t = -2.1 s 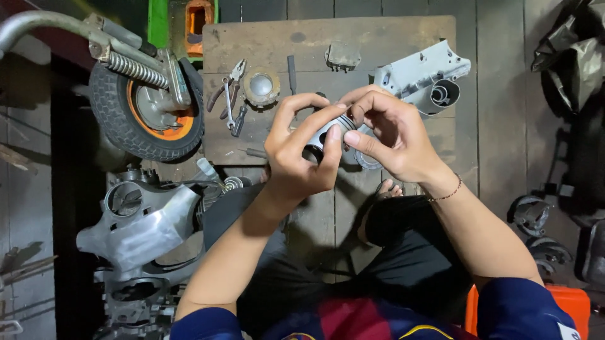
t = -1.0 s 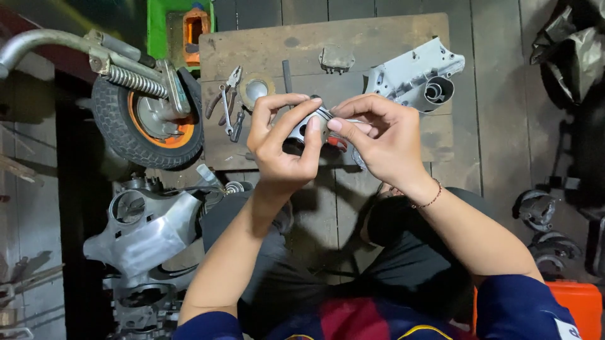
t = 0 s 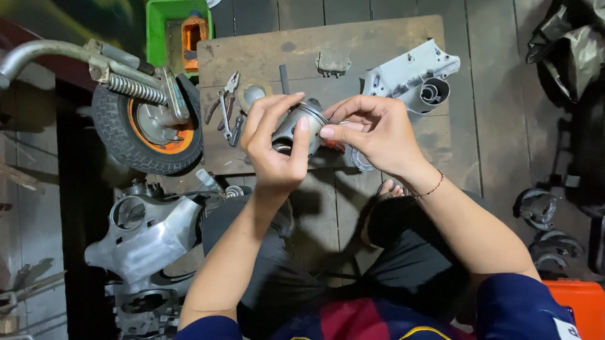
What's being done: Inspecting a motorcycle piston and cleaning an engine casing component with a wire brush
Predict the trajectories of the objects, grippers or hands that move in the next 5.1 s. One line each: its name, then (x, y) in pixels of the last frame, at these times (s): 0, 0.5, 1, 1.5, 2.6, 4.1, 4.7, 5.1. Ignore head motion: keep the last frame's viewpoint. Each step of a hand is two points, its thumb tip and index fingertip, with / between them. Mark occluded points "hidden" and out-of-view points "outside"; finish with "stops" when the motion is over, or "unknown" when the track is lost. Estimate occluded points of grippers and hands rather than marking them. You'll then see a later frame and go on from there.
silver motorcycle piston: (299, 129) (298, 133) (299, 139) (306, 142) (305, 126) (284, 109) (300, 116) (303, 117)
left hand: (302, 115)/(306, 96) (302, 116)/(306, 106) (293, 121)/(301, 103) (296, 124)/(306, 110) (343, 139)/(296, 94) (296, 107)/(276, 78) (296, 108)/(292, 81) (308, 116)/(300, 86)
right hand: (326, 133)/(335, 123) (324, 135)/(333, 123) (319, 147)/(326, 121) (325, 159)/(318, 105) (329, 131)/(344, 118) (396, 67)/(420, 20) (357, 114)/(350, 103) (330, 129)/(338, 117)

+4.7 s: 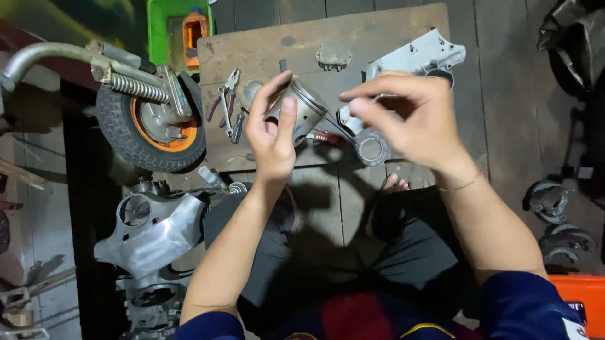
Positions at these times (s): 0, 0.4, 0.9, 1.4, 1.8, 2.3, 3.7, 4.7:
silver motorcycle piston: (298, 110) (299, 111) (300, 110) (315, 127) (319, 130) (321, 128) (318, 126) (320, 132)
left hand: (293, 103)/(289, 76) (305, 111)/(296, 81) (309, 103)/(297, 80) (354, 136)/(321, 92) (354, 140)/(330, 99) (340, 147)/(327, 107) (339, 141)/(318, 102) (350, 156)/(323, 105)
right hand: (353, 108)/(347, 96) (327, 123)/(335, 111) (322, 119)/(334, 110) (340, 124)/(328, 80) (342, 134)/(334, 93) (353, 141)/(345, 93) (350, 156)/(339, 78) (355, 156)/(340, 98)

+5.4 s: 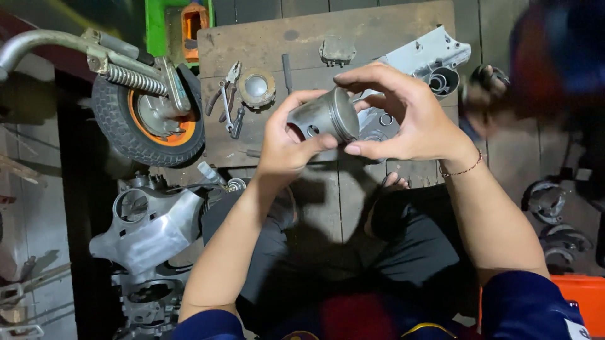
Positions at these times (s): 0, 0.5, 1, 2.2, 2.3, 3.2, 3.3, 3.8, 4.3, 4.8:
silver motorcycle piston: (324, 118) (331, 127) (343, 146) (347, 151) (346, 150) (337, 149) (335, 141) (276, 96) (295, 108) (304, 106)
left hand: (337, 145)/(328, 98) (316, 124)/(342, 107) (325, 129)/(359, 129) (323, 123)/(364, 122) (325, 122)/(364, 124) (331, 127)/(357, 123) (327, 115)/(349, 116) (286, 84)/(257, 72) (296, 108)/(267, 90) (307, 107)/(281, 97)
right hand: (353, 149)/(340, 81) (351, 148)/(346, 74) (366, 162)/(339, 81) (363, 160)/(339, 83) (358, 156)/(346, 85) (352, 141)/(361, 88) (346, 131)/(350, 67) (387, 68)/(390, 61) (396, 78)/(402, 74) (363, 101)/(361, 92)

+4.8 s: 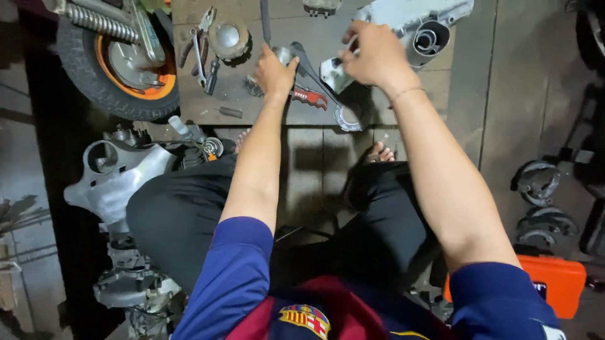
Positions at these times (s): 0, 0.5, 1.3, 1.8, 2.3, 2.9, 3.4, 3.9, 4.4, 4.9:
small dusty grey casing component: (321, 7) (321, 7) (321, 7) (321, 7) (321, 7) (326, 0) outside (282, 2) (263, 41) (215, 32)
short grey metal pin: (231, 112) (228, 112) (225, 113) (247, 111) (252, 110) stops
left hand: (295, 60)/(266, 48) (241, 36)/(226, 26) (214, 84)/(206, 83) (216, 80)/(204, 77) (221, 69)/(209, 61) (217, 69)/(207, 58) (225, 54)/(217, 37) (279, 25)/outside (263, 29)/(270, 9) (187, 19)/(219, 6)
right hand: (349, 54)/(348, 43) (318, 79)/(323, 68) (251, 117)/(252, 106) (267, 117)/(270, 111) (286, 88)/(294, 90) (337, 20)/outside outside (310, 11)/outside (288, 43)/(293, 21) (329, 55)/(332, 39)

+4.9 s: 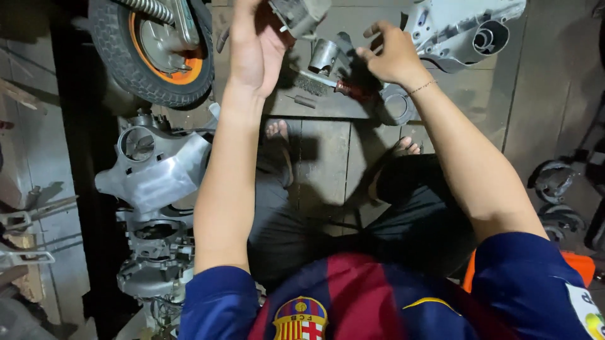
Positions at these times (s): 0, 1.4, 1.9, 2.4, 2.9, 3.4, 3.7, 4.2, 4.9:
small dusty grey casing component: (301, 13) outside (316, 10) (327, 27) (325, 30) (322, 17) (319, 16) (315, 6) (317, 8)
black comb-like brush: (348, 51) (363, 12) outside (390, 4) (378, 32) (378, 46) (388, 20) outside (384, 18)
left hand: outside outside outside (295, 10)/outside (292, 17)/(309, 1) outside outside outside outside/(323, 4)
right hand: (365, 52)/(369, 36) (373, 36)/(382, 18) (403, 36)/(403, 14) (397, 35)/(388, 14) (386, 55)/(371, 41) (387, 64)/(373, 54) (396, 46)/(385, 34) (420, 10)/outside (390, 45)/(387, 34)

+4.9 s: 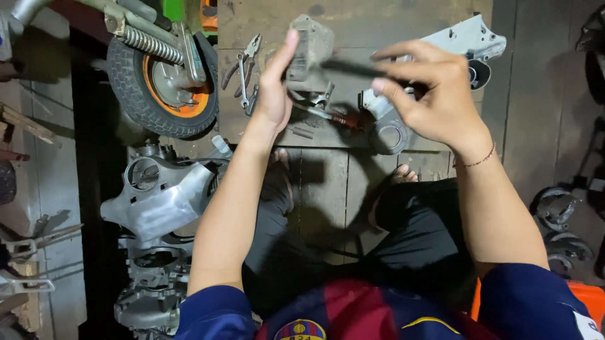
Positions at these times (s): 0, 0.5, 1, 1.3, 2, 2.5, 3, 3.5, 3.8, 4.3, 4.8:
small dusty grey casing component: (308, 54) (309, 42) (301, 36) (303, 35) (295, 37) (291, 37) (346, 66) (363, 117) (358, 137) (324, 43) (322, 36)
black comb-like brush: (357, 70) (362, 47) (358, 76) (359, 76) (355, 97) (368, 67) (378, 37) (388, 77) (376, 102) (405, 12) (377, 35)
left hand: (289, 39)/(317, 47) (319, 50)/(286, 17) (317, 51)/(278, 13) (319, 52)/(278, 11) (305, 44)/(269, 12) (288, 38)/(266, 15) (324, 62)/(316, 53) (327, 130)/(367, 72) (323, 166)/(367, 107) (333, 81)/(302, 16) (319, 68)/(315, 9)
right hand: (377, 82)/(373, 73) (384, 75)/(377, 73) (390, 95)/(382, 92) (389, 98)/(382, 92) (392, 115)/(386, 115) (394, 91)/(390, 90) (353, 90)/(367, 57) (388, 131)/(380, 90) (389, 145)/(372, 110) (417, 50)/(412, 29) (396, 67)/(396, 48)

